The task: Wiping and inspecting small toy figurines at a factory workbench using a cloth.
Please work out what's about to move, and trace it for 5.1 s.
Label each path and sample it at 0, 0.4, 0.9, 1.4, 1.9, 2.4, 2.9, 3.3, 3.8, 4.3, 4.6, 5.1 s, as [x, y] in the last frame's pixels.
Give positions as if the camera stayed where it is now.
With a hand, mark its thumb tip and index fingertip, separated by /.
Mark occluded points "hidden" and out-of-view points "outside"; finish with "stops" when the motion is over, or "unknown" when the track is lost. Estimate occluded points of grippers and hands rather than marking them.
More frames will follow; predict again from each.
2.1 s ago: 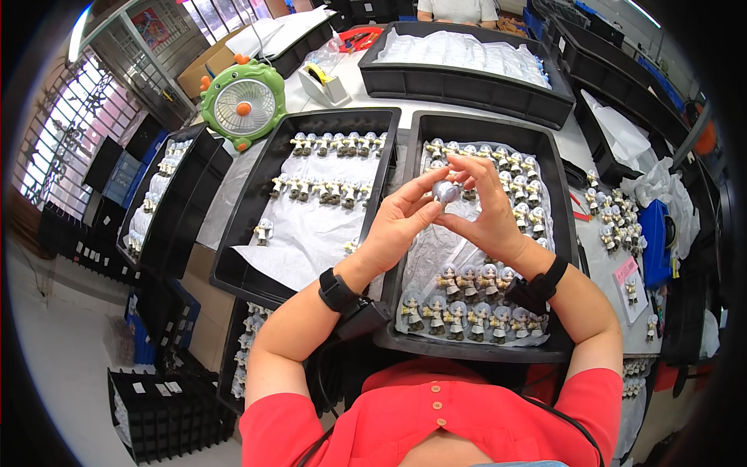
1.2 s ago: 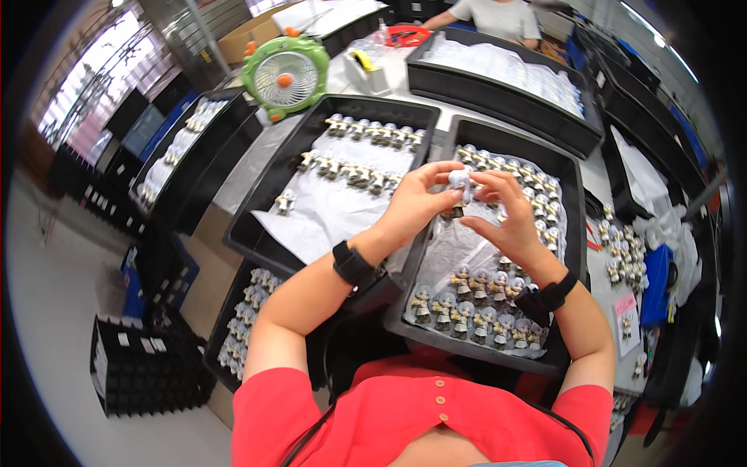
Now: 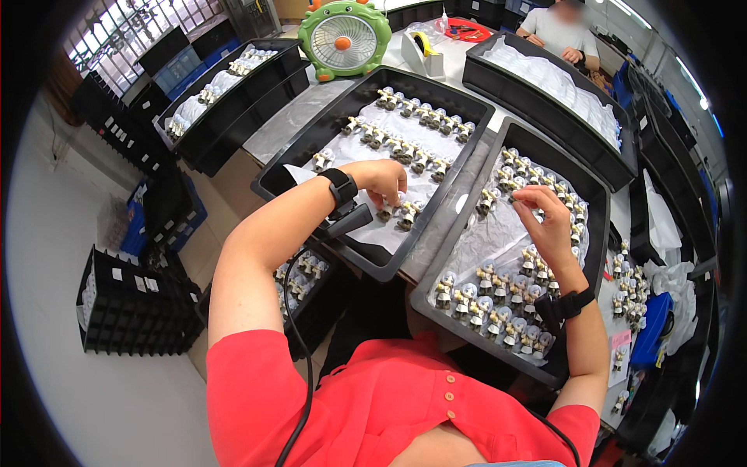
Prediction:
white-haired toy figurine: [486, 279] [485, 271] [509, 224] [530, 195] [528, 191] [527, 193] [539, 191] [538, 192] [540, 197] [539, 193] [535, 191] [529, 176]
left hand: [395, 208]/[399, 194] [449, 169]/[449, 155] [505, 174]/[506, 169] [519, 191]/[527, 178] [525, 202]/[527, 171] [525, 197]/[521, 167] [513, 177]/[527, 170] [509, 178]/[519, 175] [526, 194]/[537, 191] [524, 193]/[539, 181] [514, 177]/[532, 184] [506, 167]/[525, 167]
right hand: [520, 204]/[519, 194] [477, 277]/[482, 253] [503, 232]/[507, 197] [513, 223]/[541, 161] [504, 221]/[543, 158] [506, 220]/[546, 159] [512, 218]/[563, 158] [513, 218]/[566, 158] [501, 224]/[551, 162] [503, 219]/[535, 167] [503, 226]/[526, 168] [510, 212]/[533, 198]

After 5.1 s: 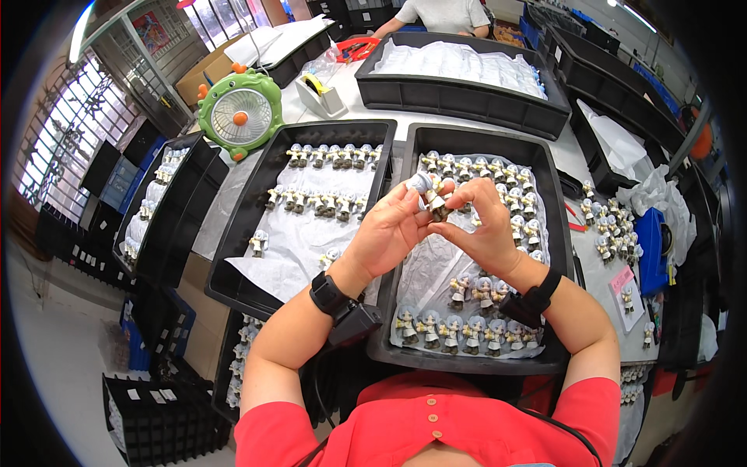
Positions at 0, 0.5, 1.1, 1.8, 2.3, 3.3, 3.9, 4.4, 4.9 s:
white-haired toy figurine: [428, 195] [428, 194] [425, 188] [428, 190] [392, 179] [313, 259] stops
white-haired toy figurine: [459, 291] [459, 291] [459, 291] [459, 291] [459, 291] [459, 292] [437, 237] [430, 209] [432, 210]
left hand: [412, 189]/[436, 176] [415, 191]/[436, 172] [416, 191]/[425, 177] [423, 194]/[430, 164] [404, 167]/[402, 149] [318, 257]/[314, 241] [415, 198]/[421, 186] [440, 215]/[438, 184] [416, 193]/[438, 182]
right hand: [439, 228]/[455, 205] [441, 226]/[455, 210] [447, 214]/[457, 195] [449, 212]/[460, 194] [450, 203]/[440, 192] [458, 281]/[450, 257] [449, 257]/[426, 202] [445, 235]/[444, 163] [445, 238]/[453, 157]

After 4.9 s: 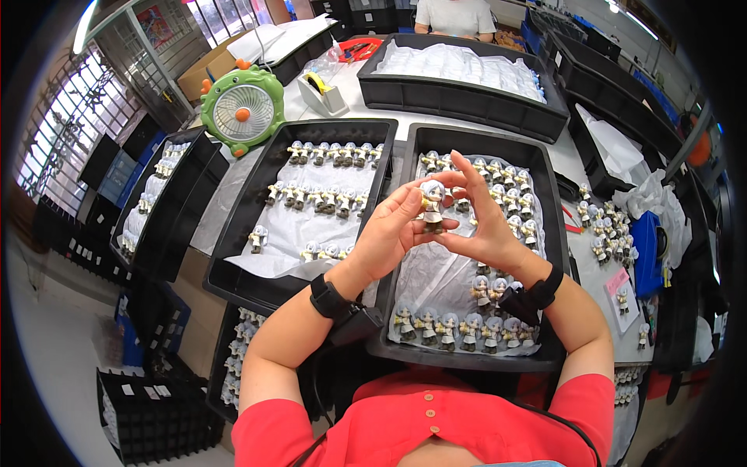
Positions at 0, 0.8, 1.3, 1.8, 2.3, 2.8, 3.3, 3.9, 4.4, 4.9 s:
white-haired toy figurine: [433, 205] [437, 208] [440, 212] [440, 209] [431, 213] [433, 216] [299, 220] [293, 245] [293, 245] [298, 243]
left hand: [416, 190]/[438, 180] [422, 193]/[438, 194] [438, 212]/[446, 189] [427, 201]/[448, 184] [435, 221]/[444, 187] [430, 209]/[449, 182] [322, 223]/[311, 206] [297, 248]/[297, 231] [293, 241]/[295, 228] [298, 246]/[297, 231]
right hand: [444, 235]/[454, 155] [443, 235]/[456, 153] [434, 240]/[444, 169] [430, 246]/[453, 154] [432, 240]/[446, 164] [434, 240]/[433, 179] [440, 219]/[436, 176] [442, 216]/[436, 191] [441, 220]/[435, 198] [451, 214]/[447, 197]

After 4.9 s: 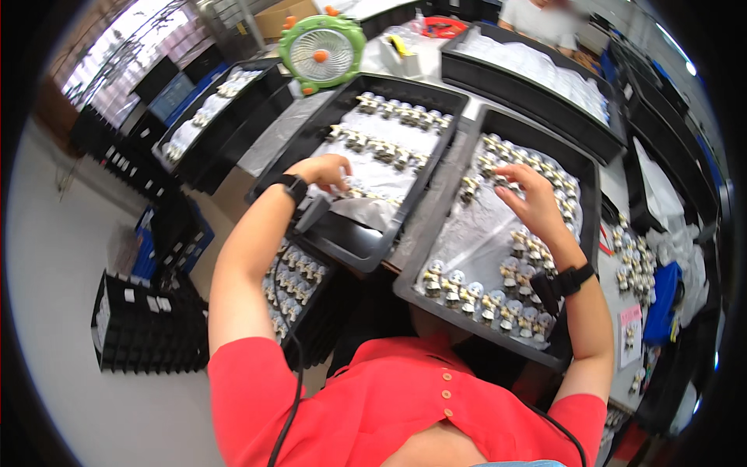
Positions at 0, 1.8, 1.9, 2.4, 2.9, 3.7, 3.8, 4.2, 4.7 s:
white-haired toy figurine: [468, 189] [495, 175] [495, 175] [494, 175] [497, 173] [488, 174] [490, 175] stops
left hand: [343, 189]/[345, 175] [488, 159]/[499, 149] [487, 157]/[498, 149] [488, 158]/[500, 151] [487, 149]/[494, 150] [502, 177]/[493, 147] [501, 175]/[494, 147] [495, 163]/[499, 146] [485, 154]/[496, 152]
right hand: [499, 191]/[498, 174] [485, 203]/[518, 134] [486, 203]/[518, 134] [484, 203]/[518, 134] [487, 204]/[524, 131] [481, 205]/[512, 139] [482, 204]/[513, 138] [483, 203]/[517, 137] [484, 199]/[521, 136]

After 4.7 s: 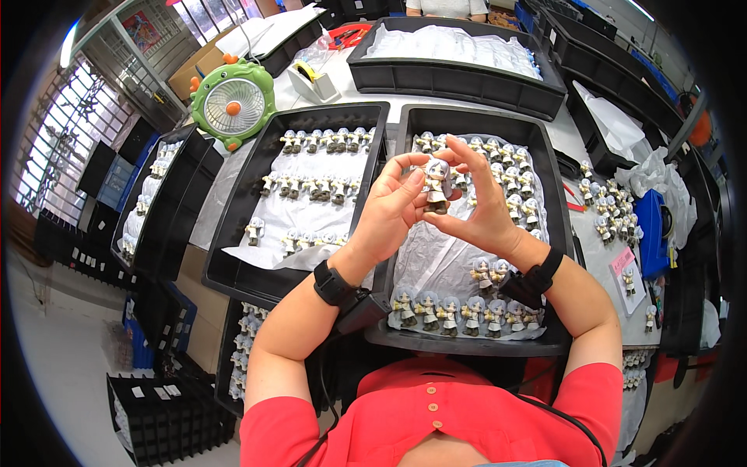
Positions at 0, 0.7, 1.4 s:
left hand: [417, 168]/[430, 159] [432, 177]/[439, 167] [446, 200]/[444, 166]
right hand: [432, 214]/[451, 136] [428, 218]/[451, 138] [428, 221]/[434, 157]

